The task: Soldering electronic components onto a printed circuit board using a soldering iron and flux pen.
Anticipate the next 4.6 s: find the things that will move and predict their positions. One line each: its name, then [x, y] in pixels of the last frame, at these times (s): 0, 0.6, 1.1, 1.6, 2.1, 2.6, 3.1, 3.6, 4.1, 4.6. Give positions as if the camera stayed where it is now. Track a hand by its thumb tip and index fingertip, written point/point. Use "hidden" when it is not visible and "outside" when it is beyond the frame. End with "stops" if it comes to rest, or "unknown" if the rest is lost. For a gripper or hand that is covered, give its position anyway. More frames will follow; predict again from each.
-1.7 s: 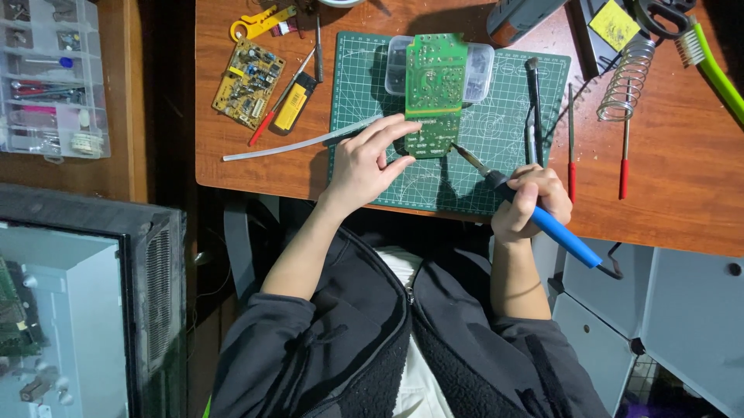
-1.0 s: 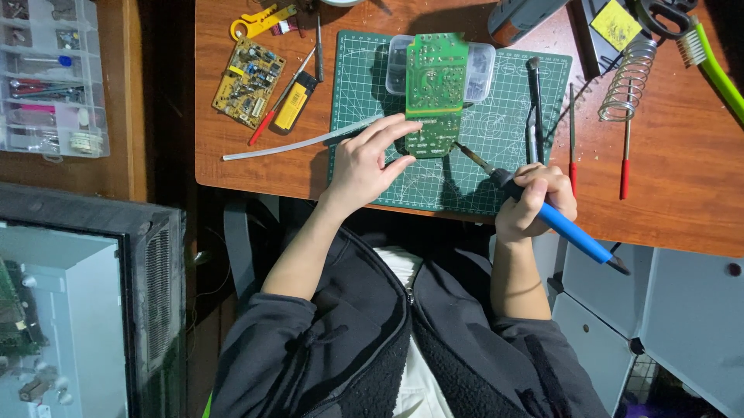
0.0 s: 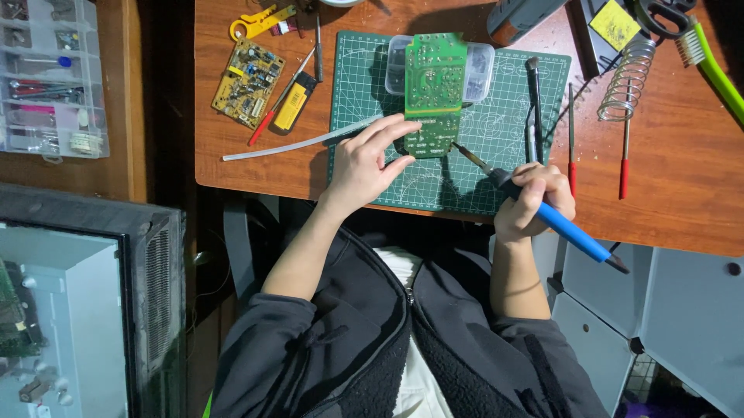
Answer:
blue-handled soldering iron: [531, 201] [534, 203] [536, 197] [541, 192] [538, 198] [537, 201] [532, 212] [527, 220] [535, 211] [523, 192]
left hand: [409, 156]/[418, 126] [409, 156]/[419, 124] [410, 156]/[418, 125] [409, 156]/[419, 126] [409, 156]/[419, 126] [408, 156]/[418, 126] [410, 157]/[411, 111] [411, 161]/[410, 106] [411, 160]/[410, 106] [410, 161]/[419, 120]
right hand: [541, 179]/[524, 187] [543, 178]/[527, 188] [544, 170]/[531, 183] [552, 164]/[533, 176] [548, 172]/[532, 185] [548, 177]/[534, 189] [535, 190]/[521, 199] [523, 201]/[510, 207] [538, 193]/[525, 201] [522, 164]/[511, 172]

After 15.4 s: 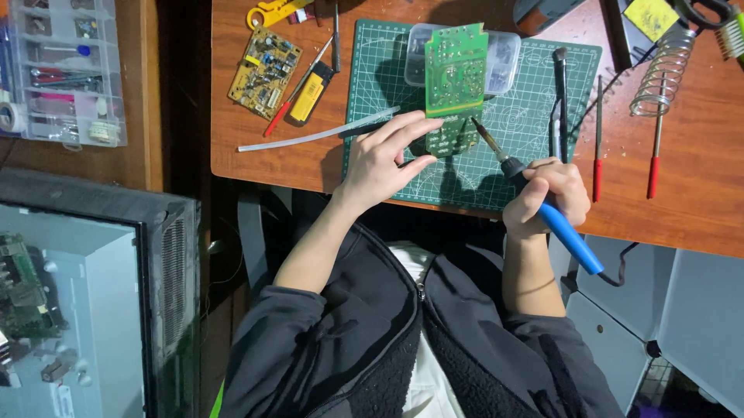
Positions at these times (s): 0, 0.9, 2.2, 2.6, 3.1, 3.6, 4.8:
right hand: [541, 179]/[528, 175] [549, 191]/[533, 187] [554, 172]/[537, 175] stops

